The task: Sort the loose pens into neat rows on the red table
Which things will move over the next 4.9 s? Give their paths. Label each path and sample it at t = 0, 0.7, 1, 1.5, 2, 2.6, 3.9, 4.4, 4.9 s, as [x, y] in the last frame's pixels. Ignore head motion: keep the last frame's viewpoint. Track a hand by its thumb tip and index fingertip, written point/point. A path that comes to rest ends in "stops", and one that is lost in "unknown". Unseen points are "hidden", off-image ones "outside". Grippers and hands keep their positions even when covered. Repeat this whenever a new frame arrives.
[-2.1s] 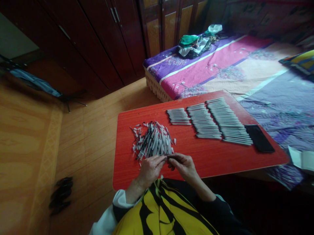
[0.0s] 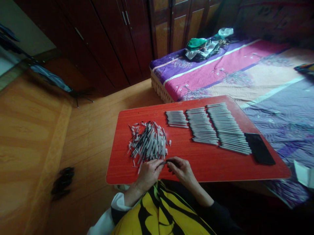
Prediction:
grey pen: [161, 163] [162, 161] [157, 160] [156, 160] [157, 158] [149, 148] [157, 153] [162, 149] [177, 129]
translucent pen cap: [170, 143] [170, 143] [170, 143] [169, 147] [169, 154] [167, 153] [170, 152] hidden hidden
left hand: [163, 165]/[167, 163] [163, 163]/[167, 161] [161, 161]/[164, 158] [159, 160]/[162, 157] [161, 159]/[164, 157] [142, 145]/[142, 144] [148, 148]/[147, 148] [155, 148]/[157, 148] [141, 161]/[142, 159]
right hand: [168, 162]/[166, 162] [168, 160]/[166, 161] [170, 144]/[169, 143] [172, 146]/[171, 144] [168, 153]/[170, 153] [168, 153]/[169, 153] [170, 153]/[168, 152] [172, 146]/[171, 147] [184, 127]/[183, 128]

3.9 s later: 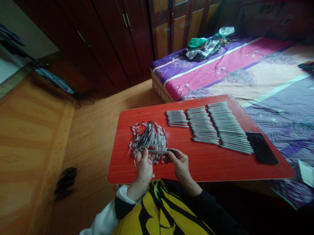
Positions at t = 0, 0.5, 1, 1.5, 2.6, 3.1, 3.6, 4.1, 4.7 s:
grey pen: [156, 151] [161, 148] [177, 128] [176, 125] [178, 128] stops
left hand: [147, 147]/[147, 147] [155, 147]/[156, 147] [141, 160]/[142, 158] [138, 164]/[137, 161] [141, 158]/[140, 156] [156, 155]/[156, 154] [151, 156]/[151, 156] [152, 156]/[152, 156] [154, 155]/[154, 155]
right hand: [169, 151]/[167, 150] [171, 145]/[170, 146] [184, 126]/[183, 127] [179, 126]/[182, 121] [163, 154]/[165, 157] [159, 160]/[159, 162] [167, 136]/[167, 136] unknown

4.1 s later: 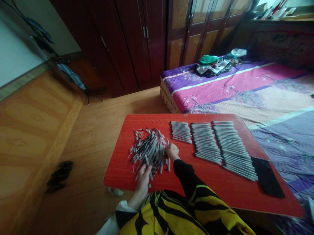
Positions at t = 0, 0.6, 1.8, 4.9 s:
grey pen: [148, 162] [150, 161] [156, 160] [159, 164]
left hand: [152, 165]/[152, 165] [155, 165]/[154, 165] [154, 157]/[154, 157] unknown

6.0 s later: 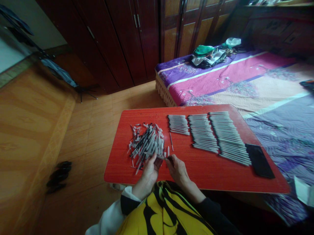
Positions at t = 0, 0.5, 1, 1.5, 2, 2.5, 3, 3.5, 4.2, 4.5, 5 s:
grey pen: [158, 157] [158, 157] [158, 157] [158, 158] [158, 158] [158, 159] [158, 160] [146, 159] [149, 160] [154, 162] [163, 158]
left hand: [157, 154]/[157, 152] [158, 154]/[157, 153] [157, 154]/[156, 152] [158, 154]/[156, 152] [157, 155]/[156, 154] [158, 156]/[156, 154] [158, 156]/[156, 156] [148, 156]/[147, 155] [151, 157]/[150, 157] [157, 159]/[157, 161] [160, 164]/[162, 163]
right hand: [167, 159]/[166, 161] [168, 159]/[167, 160] [166, 161]/[167, 163] [167, 160]/[168, 166] [165, 162]/[167, 165] [166, 162]/[168, 169] [165, 161]/[166, 172] [166, 155]/[166, 158] [167, 155]/[167, 152] [168, 155]/[169, 156] [170, 150]/[171, 151]

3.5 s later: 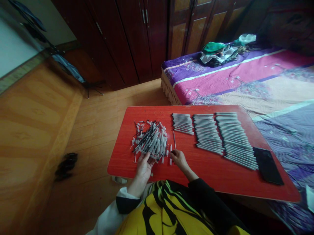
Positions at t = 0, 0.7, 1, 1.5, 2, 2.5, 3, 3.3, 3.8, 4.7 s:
grey pen: [149, 155] [152, 157] [157, 159] [166, 156] [166, 156] [168, 156] [170, 152] [177, 142] [185, 134] [179, 132]
left hand: [151, 153]/[150, 152] [154, 154]/[153, 154] [160, 156]/[160, 158] [163, 161]/[164, 160] [164, 161]/[166, 160] [165, 160]/[168, 160] [167, 157]/[169, 154] [166, 155]/[164, 144] [162, 163]/[162, 155] [160, 164]/[161, 157]
right hand: [169, 153]/[169, 156] [170, 153]/[170, 151] [170, 153]/[172, 154] [174, 149]/[174, 150] [172, 151]/[171, 149] [174, 152]/[174, 152] [175, 149]/[174, 148] [185, 141]/[186, 142] [196, 136]/[199, 138] [184, 136]/[184, 132]

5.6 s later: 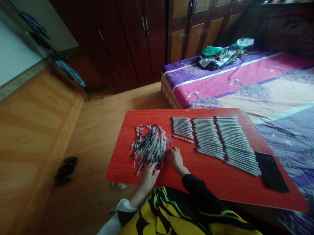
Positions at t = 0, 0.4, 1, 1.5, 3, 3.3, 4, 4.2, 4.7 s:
grey pen barrel: [181, 167] [181, 167] [171, 168] hidden [175, 166] [169, 168] [155, 173] [151, 174] [158, 171]
thin pen refill: [171, 143] [169, 148] [170, 147] [181, 162] [175, 164] hidden hidden hidden hidden
left hand: [158, 170]/[159, 163] [147, 163]/[149, 159] [166, 168]/[169, 169] [176, 165]/[175, 160] [165, 154]/[163, 155] unknown
right hand: [171, 153]/[169, 152] [171, 153]/[172, 153] [176, 152]/[175, 150] [184, 168]/[184, 170] [175, 166]/[174, 163] [172, 149]/[171, 150] [164, 139]/[166, 139] [165, 140]/[165, 141] [173, 145]/[171, 146]

